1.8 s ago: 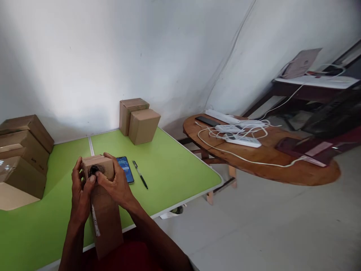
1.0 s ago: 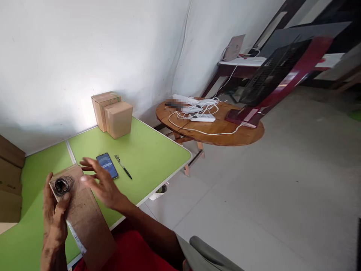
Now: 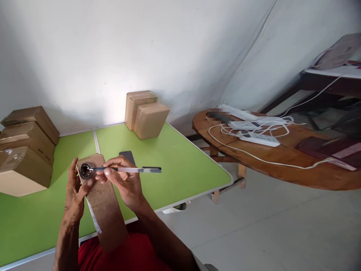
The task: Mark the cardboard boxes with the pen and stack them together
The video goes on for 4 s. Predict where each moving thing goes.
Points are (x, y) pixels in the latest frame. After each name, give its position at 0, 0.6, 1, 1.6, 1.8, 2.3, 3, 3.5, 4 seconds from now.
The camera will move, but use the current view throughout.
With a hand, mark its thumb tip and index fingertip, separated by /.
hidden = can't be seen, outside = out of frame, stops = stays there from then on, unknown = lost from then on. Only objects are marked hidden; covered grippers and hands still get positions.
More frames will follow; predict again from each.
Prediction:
long cardboard box with white label: (104, 205) (107, 208) (107, 205) (102, 201) (100, 200) (97, 198) (100, 204) (96, 203) (91, 203)
pen: (127, 169) (120, 173) (132, 165) (139, 149) (141, 161) (145, 165) stops
smartphone: (127, 159) (127, 159) (127, 159) (127, 159) (127, 159) (128, 161) (114, 161) (78, 195) (109, 171)
left hand: (92, 177)/(77, 159) (98, 184)/(77, 159) (97, 182)/(76, 159) (89, 179)/(73, 160) (87, 178)/(75, 161) (84, 177)/(75, 162) (86, 181)/(74, 161) unknown
right hand: (104, 170)/(105, 168) (96, 178)/(95, 178) (107, 165)/(108, 168) (137, 158)/(138, 161) (143, 167)/(144, 169) (121, 173)/(131, 165) (122, 176)/(114, 169) (82, 215)/(79, 192) (116, 173)/(109, 172)

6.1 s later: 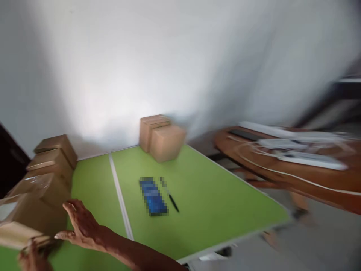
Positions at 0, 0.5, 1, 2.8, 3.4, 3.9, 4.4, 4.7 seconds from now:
plain taped cardboard box: (167, 143) (166, 139) (177, 142) (123, 194) (123, 187) (133, 203) (133, 208) (129, 209)
right hand: (56, 237)/(62, 202) (159, 133)/(164, 127) (214, 145)/(204, 140) unknown

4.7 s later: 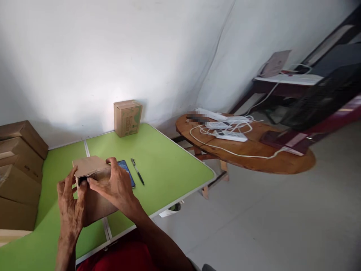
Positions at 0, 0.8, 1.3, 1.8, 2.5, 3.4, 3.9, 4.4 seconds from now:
pen: (138, 172) (138, 172) (137, 166) (151, 157) (112, 177) (116, 160) (140, 154) (139, 164)
left hand: (83, 178)/(77, 168) (96, 188)/(78, 169) (94, 189)/(76, 172) (95, 191)/(76, 172) (97, 193)/(78, 173) (96, 194)/(77, 174) stops
right hand: (86, 181)/(101, 165) (97, 168)/(106, 167) (136, 172)/(138, 170) (133, 156)/(133, 161) (91, 186)/(91, 187) (95, 168)/(100, 167) (139, 161)/(138, 163) (134, 174)/(137, 170)

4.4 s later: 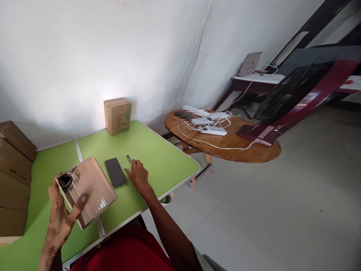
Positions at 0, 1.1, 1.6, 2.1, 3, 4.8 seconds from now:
smartphone: (116, 172) (108, 176) (73, 210) (93, 198) (122, 172) (123, 172)
right hand: (126, 171)/(129, 167) (113, 193)/(106, 183) (73, 249)/(65, 214) (97, 228)/(88, 202) (124, 171)/(128, 175) unknown

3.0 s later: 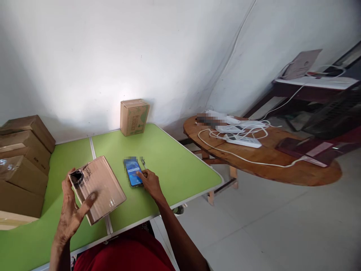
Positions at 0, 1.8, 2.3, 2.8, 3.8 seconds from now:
cardboard box with green print: (134, 117) (134, 117) (134, 117) (134, 110) (137, 118)

